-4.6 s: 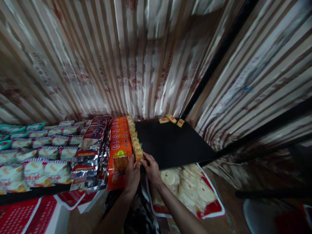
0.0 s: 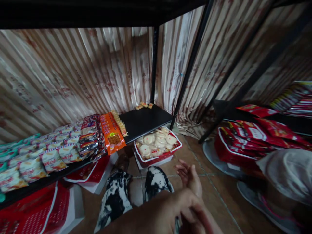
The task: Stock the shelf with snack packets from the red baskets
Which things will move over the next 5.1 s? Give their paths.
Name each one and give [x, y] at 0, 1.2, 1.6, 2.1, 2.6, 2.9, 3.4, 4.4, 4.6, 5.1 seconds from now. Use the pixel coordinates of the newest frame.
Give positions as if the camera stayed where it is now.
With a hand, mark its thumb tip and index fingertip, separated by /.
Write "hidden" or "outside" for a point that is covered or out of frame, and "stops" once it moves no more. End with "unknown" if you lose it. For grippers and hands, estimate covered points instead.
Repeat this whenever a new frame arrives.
small yellow snack packet: [139, 107] [139, 107] [139, 107] [139, 107] [139, 107] [139, 107] [139, 107] [140, 107] [138, 113] [136, 117]
left hand: outside/[199, 225] [175, 166]/[172, 173] [170, 152]/[168, 157] [161, 147]/[161, 152] [160, 150]/[159, 153] [160, 142]/[159, 145] [153, 124]/[152, 126] [137, 118]/[137, 117] stops
right hand: [192, 164]/[180, 161] [212, 151]/[200, 150] [200, 135]/[191, 137] [183, 126]/[177, 130] [173, 130]/[171, 132] [174, 130]/[173, 131] [161, 116]/[160, 117] [138, 109]/[138, 110] [138, 116]/[137, 116] [138, 118]/[137, 118]

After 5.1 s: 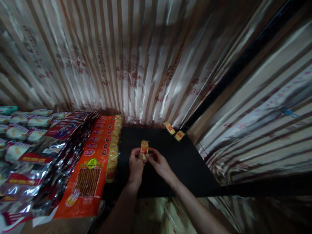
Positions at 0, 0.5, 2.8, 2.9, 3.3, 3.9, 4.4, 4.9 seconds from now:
small yellow snack packet: [144, 149] [142, 146] [125, 121] stops
small yellow snack packet: [169, 128] [169, 128] [169, 128] [169, 128] [160, 129] [133, 128] [127, 125] [126, 125]
left hand: [143, 153]/[142, 150] [140, 152]/[140, 148] [134, 135]/[131, 132] [135, 135]/[132, 132] [141, 143]/[138, 138] [134, 139]/[130, 135] [131, 138]/[126, 136] [130, 136]/[127, 135]
right hand: [146, 155]/[146, 149] [142, 151]/[142, 150] [147, 125]/[149, 121] [151, 125]/[153, 121] [161, 131]/[163, 127] [131, 130]/[136, 125] [125, 129]/[130, 123] [126, 128]/[130, 123]

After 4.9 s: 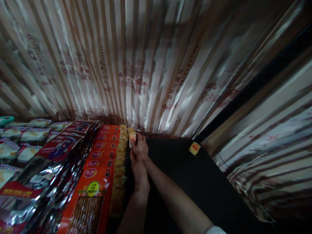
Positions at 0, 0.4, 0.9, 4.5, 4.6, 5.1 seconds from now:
left hand: [138, 152]/[133, 149] [138, 154]/[135, 147] [145, 159]/[142, 154] unknown
right hand: [131, 140]/[136, 134] [129, 141]/[135, 135] [158, 145]/[160, 139] [138, 152]/[140, 147] [144, 156]/[145, 151] outside

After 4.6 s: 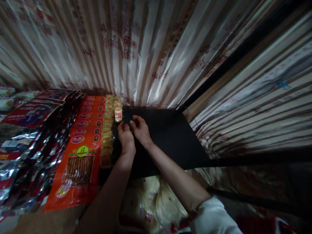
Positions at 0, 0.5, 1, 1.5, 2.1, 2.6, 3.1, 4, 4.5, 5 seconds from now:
round white cake in clear wrapper: hidden hidden hidden outside [184, 167] [170, 172] [179, 218] outside [96, 213] [85, 169]
left hand: [128, 126]/[125, 122] [188, 179]/[195, 176] outside [197, 230]/[178, 194] [177, 165]/[169, 162] [164, 170]/[159, 169] [170, 204]/[164, 198] [139, 223]/[135, 208] [94, 202]/[96, 190] unknown
right hand: [132, 122]/[133, 117] [194, 204]/[187, 194] [190, 197]/[181, 192] [239, 216]/[220, 207] [184, 166]/[176, 158] [173, 174]/[167, 163] [181, 219]/[171, 198] [154, 226]/[148, 200] [123, 190]/[121, 174] [97, 152]/[96, 141]

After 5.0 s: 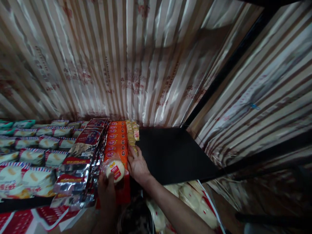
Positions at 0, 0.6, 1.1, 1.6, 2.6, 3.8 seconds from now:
round white cake in clear wrapper: [130, 168] [120, 149] [118, 149] [129, 150] [136, 130] [135, 130]
bunch of small yellow snack packets: [131, 140] [131, 135] [134, 141] [161, 162] [172, 159] [170, 169]
right hand: [128, 163]/[126, 155] [151, 148]/[156, 141] [122, 135]/[125, 127] [153, 149]/[153, 143] [138, 132]/[137, 131] unknown

